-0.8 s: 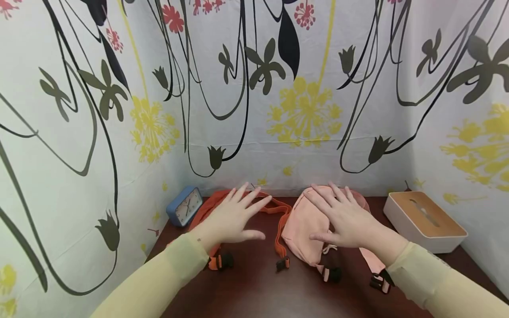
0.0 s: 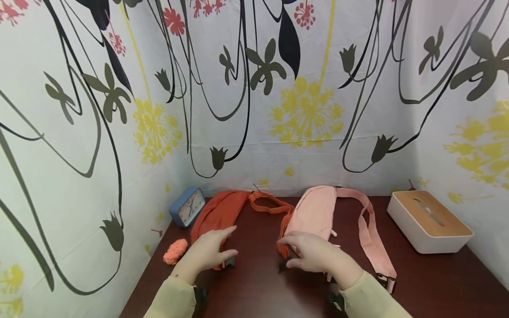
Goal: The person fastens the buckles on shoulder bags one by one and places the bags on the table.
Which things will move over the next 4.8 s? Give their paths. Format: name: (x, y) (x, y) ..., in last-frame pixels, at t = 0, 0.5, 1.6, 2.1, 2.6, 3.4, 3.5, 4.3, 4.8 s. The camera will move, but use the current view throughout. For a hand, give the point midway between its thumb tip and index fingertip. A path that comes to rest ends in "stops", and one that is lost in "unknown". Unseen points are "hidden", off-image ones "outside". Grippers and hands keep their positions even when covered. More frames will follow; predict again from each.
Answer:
left hand: (242, 239) (236, 250) (235, 261) (234, 256) stops
right hand: (287, 254) (289, 265) (273, 265) (271, 257) (260, 252) (249, 251) stops

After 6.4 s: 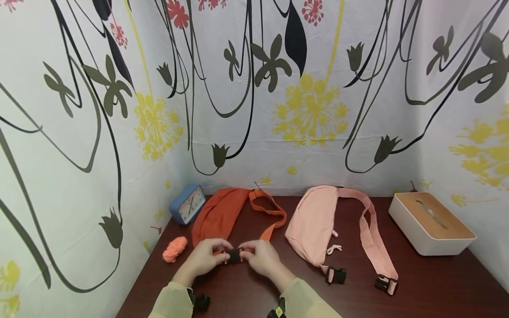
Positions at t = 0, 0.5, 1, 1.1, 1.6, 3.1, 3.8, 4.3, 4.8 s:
left hand: (236, 253) (236, 252) (236, 252) (236, 252) (236, 252) (286, 243) (316, 252) (334, 262) (339, 269)
right hand: (243, 252) (243, 252) (241, 252) (241, 252) (241, 252) (307, 232) (371, 245) (388, 272) (393, 282)

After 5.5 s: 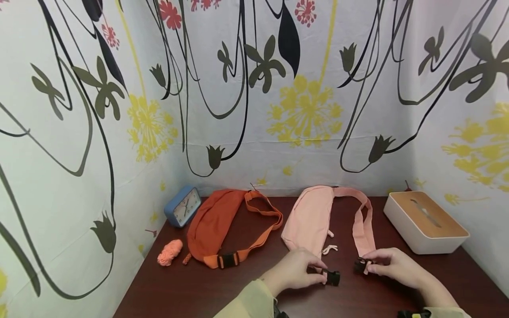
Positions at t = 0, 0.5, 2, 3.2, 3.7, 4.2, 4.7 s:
left hand: (332, 275) (330, 271) (327, 261) stops
right hand: (371, 264) (363, 259) (356, 259) (353, 262) (351, 264) (345, 265) (345, 265)

